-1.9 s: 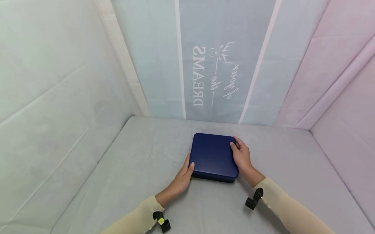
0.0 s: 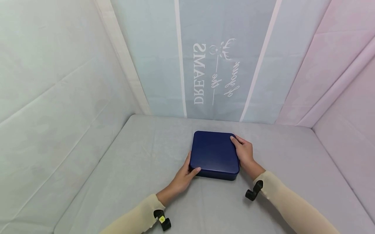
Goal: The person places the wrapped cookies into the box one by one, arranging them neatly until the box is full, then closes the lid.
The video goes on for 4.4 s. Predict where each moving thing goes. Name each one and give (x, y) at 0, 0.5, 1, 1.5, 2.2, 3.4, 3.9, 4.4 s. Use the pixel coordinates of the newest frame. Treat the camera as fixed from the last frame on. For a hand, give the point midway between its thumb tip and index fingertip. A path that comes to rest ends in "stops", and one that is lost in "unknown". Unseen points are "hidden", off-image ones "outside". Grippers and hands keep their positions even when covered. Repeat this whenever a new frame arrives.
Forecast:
left hand: (197, 160) (198, 160) (197, 159) (193, 141) (199, 130) (200, 132) (198, 135) (195, 147)
right hand: (237, 136) (237, 136) (237, 136) (242, 143) (242, 155) (241, 157) (242, 155) (239, 147)

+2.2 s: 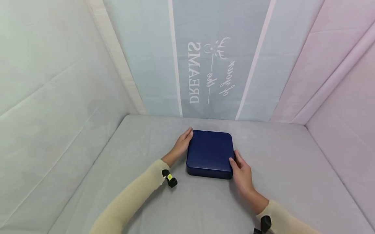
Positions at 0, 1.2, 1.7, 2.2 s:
left hand: (194, 130) (196, 131) (193, 135) (191, 147)
right hand: (237, 154) (237, 156) (237, 154) (235, 146)

